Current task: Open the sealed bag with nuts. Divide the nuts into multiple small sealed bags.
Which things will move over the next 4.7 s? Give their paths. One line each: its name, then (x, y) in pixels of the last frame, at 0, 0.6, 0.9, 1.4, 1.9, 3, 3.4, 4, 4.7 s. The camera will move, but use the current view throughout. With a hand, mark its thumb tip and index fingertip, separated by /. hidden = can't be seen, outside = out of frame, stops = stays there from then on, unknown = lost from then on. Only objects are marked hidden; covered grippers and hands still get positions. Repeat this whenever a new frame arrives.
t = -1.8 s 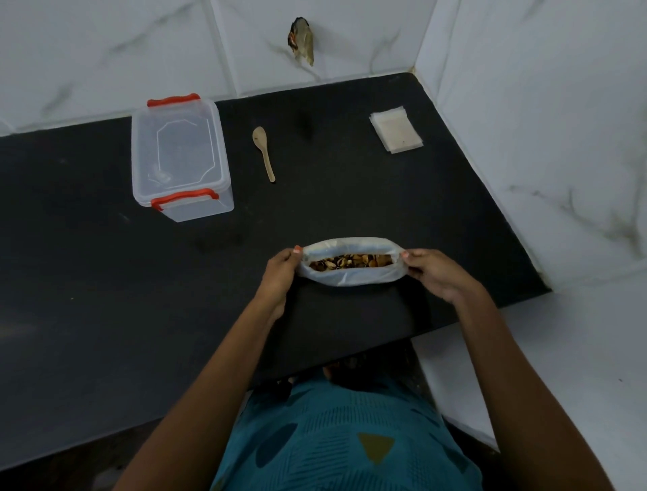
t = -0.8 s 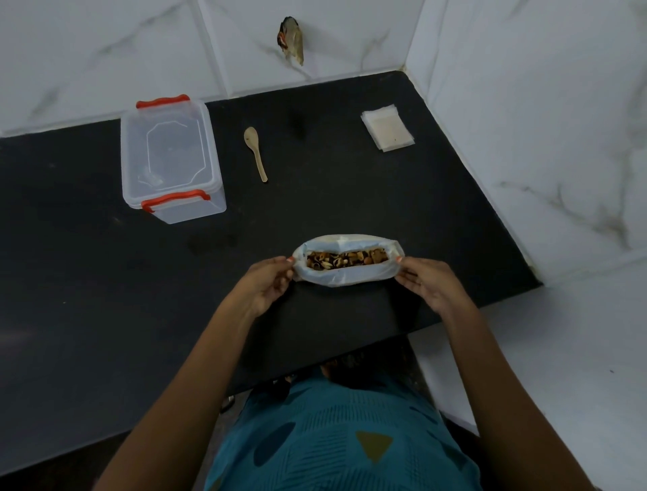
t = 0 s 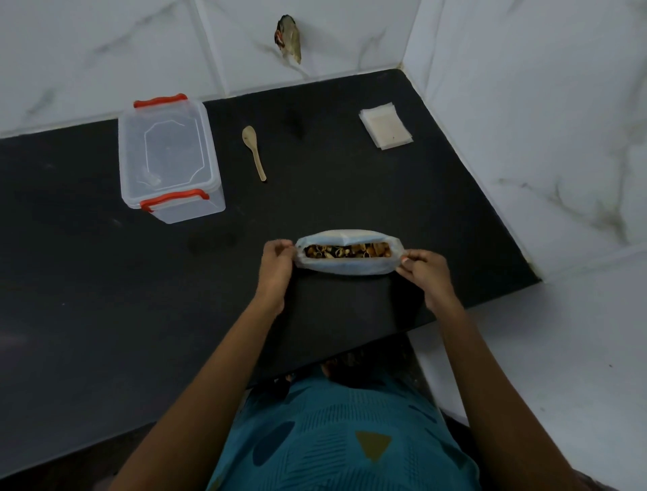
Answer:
white plastic bag of nuts: (348, 252) (349, 248) (347, 250) (348, 252) (346, 250) (359, 236) (364, 233) stops
left hand: (291, 247)/(295, 246) (314, 245)/(312, 229) (321, 271)/(320, 227) (313, 266)/(325, 228) (327, 253)/(302, 258) (337, 232)/(325, 226) (318, 217)/(311, 210) (344, 130)/(348, 128) (369, 121)/(364, 122)
right hand: (402, 260)/(401, 252) (384, 248)/(379, 225) (376, 265)/(375, 221) (383, 249)/(379, 229) (365, 232)/(361, 219) (384, 220)/(387, 212) (384, 204)/(384, 198) (388, 126)/(387, 121) (392, 121)/(402, 113)

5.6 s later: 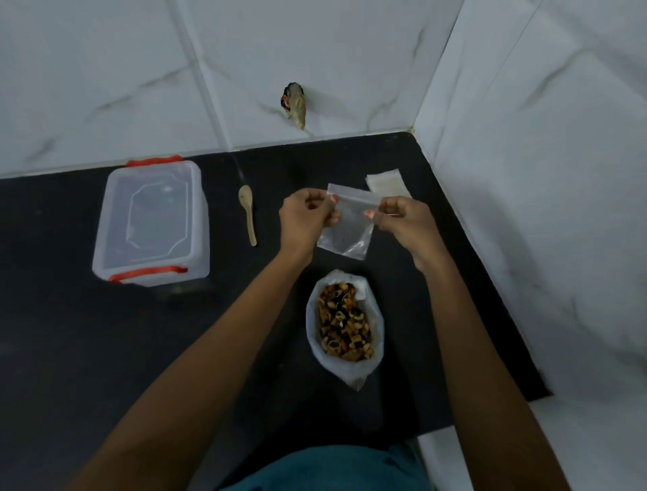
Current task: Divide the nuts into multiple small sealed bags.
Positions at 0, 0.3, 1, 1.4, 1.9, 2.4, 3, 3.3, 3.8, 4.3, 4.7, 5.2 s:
small clear zip bag: (349, 222) (301, 293) (253, 338) (259, 338) (250, 343) (255, 326) (272, 331) (253, 333) (235, 314) (224, 286) (225, 285) (258, 321)
beige spoon: (249, 213) (249, 213) (249, 213) (249, 213) (249, 213) (249, 213) (249, 213) (249, 213) (249, 213) (248, 212) (256, 211) (317, 251)
left hand: (331, 198)/(332, 196) (295, 264)/(298, 255) (256, 329)/(252, 324) (250, 338)/(253, 340) (244, 331)/(230, 336) (265, 337)/(256, 305) (282, 356)/(278, 296) (274, 344)/(264, 309) (258, 328)/(233, 281) (241, 292)/(227, 261) (244, 293)/(219, 251) (276, 334)/(270, 299)
right hand: (367, 210)/(369, 203) (324, 273)/(318, 257) (254, 332)/(255, 333) (257, 340)/(258, 339) (274, 322)/(271, 318) (269, 324)/(268, 300) (272, 335)/(259, 331) (277, 325)/(271, 319) (279, 276)/(275, 268) (240, 218)/(252, 225) (252, 221)/(260, 222) (320, 264)/(321, 261)

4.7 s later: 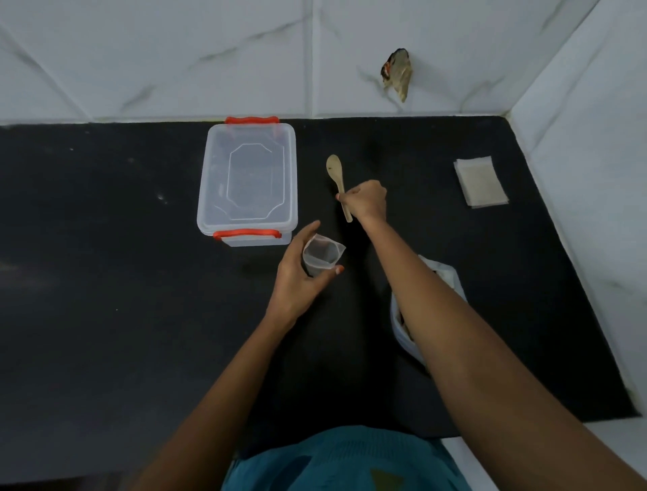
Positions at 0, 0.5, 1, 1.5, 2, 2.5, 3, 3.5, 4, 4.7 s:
small clear zip bag: (322, 255) (358, 296) (390, 337) (395, 338) (395, 341) (392, 341) (377, 307) (392, 308) stops
beige spoon: (340, 184) (425, 243) (481, 337) (446, 333) (435, 333) (446, 338) (466, 339) (451, 349) (444, 350) (473, 356)
left hand: (340, 266)/(320, 221) (372, 311)/(376, 276) (401, 359)/(414, 323) (406, 362)/(420, 325) (403, 365)/(418, 329) (400, 364)/(416, 325) (390, 327)/(390, 281) (407, 328)/(404, 280) (409, 330)/(403, 286) (407, 330)/(406, 287)
right hand: (338, 194)/(344, 195) (427, 248)/(427, 245) (479, 331)/(480, 330) (446, 323)/(446, 319) (433, 323)/(432, 322) (446, 330)/(449, 337) (469, 337)/(471, 344) (452, 331)/(451, 332) (441, 339)/(445, 341) (468, 344)/(471, 341)

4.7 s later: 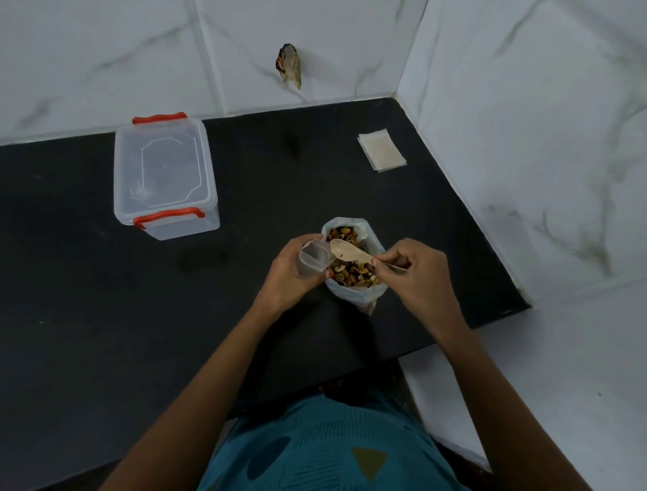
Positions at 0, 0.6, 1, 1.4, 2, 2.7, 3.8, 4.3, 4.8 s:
small clear zip bag: (314, 258) (302, 257) (306, 270) (312, 276) (314, 276) (311, 271) (311, 259) (304, 273) (313, 276)
beige spoon: (365, 257) (378, 249) (361, 269) (359, 273) (366, 267) (368, 263) (345, 249) (370, 269) (351, 264)
left hand: (330, 271)/(322, 234) (323, 268)/(312, 235) (326, 283)/(318, 249) (330, 287)/(326, 255) (330, 288)/(327, 255) (325, 285)/(320, 248) (331, 271)/(318, 234) (320, 288)/(314, 251) (328, 290)/(325, 255)
right hand: (374, 263)/(374, 259) (387, 251)/(389, 250) (368, 270)/(366, 271) (363, 272)/(361, 271) (374, 266)/(373, 268) (382, 265)/(381, 268) (354, 254)/(356, 252) (375, 270)/(376, 273) (355, 265)/(357, 266)

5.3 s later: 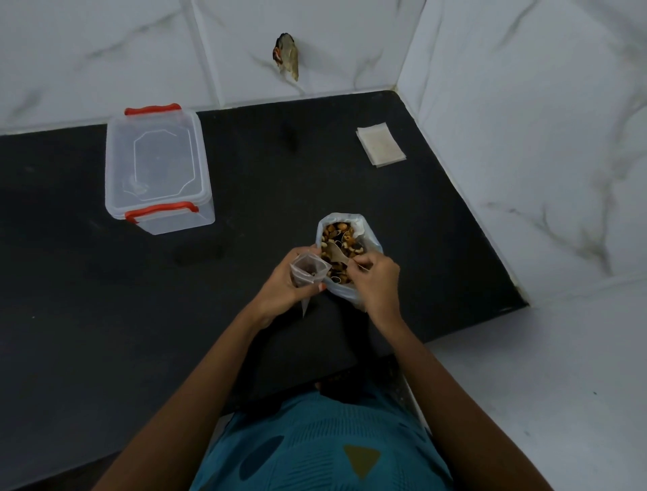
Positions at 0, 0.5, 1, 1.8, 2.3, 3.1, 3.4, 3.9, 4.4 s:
small clear zip bag: (308, 271) (308, 270) (308, 270) (310, 256) (310, 257) (316, 258) (308, 256) (312, 254) (320, 250)
beige spoon: (346, 259) (347, 261) (364, 259) (343, 255) (327, 262) (356, 257) (368, 264) (358, 266) (358, 278)
left hand: (323, 286)/(321, 252) (323, 285)/(322, 251) (322, 285)/(321, 250) (329, 268)/(319, 231) (334, 268)/(319, 230) (336, 270)/(321, 231) (329, 268)/(315, 233) (333, 266)/(316, 229) (347, 266)/(328, 228)
right hand: (352, 260)/(350, 260) (353, 258)/(351, 259) (373, 261)/(372, 264) (353, 254)/(352, 255) (337, 261)/(341, 266) (367, 254)/(367, 256) (378, 261)/(374, 259) (365, 263)/(365, 257) (323, 260)/(323, 245)

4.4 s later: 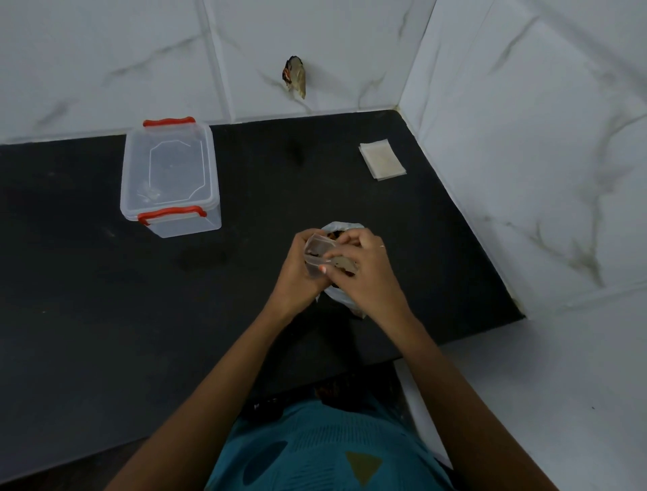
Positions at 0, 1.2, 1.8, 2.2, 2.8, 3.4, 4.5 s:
small clear zip bag: (319, 253) (320, 236) (314, 232) (309, 235) (309, 235) (317, 238) (315, 225)
left hand: (345, 269)/(328, 233) (302, 213)/(307, 206) (312, 217)/(315, 205) (311, 216)/(312, 208) (308, 216)/(309, 206) (297, 219)/(302, 212) (288, 203)/(294, 197)
right hand: (322, 264)/(323, 249) (330, 213)/(333, 202) (323, 215)/(324, 207) (319, 211)/(317, 203) (329, 215)/(327, 206) (334, 214)/(332, 207) (336, 199)/(334, 194)

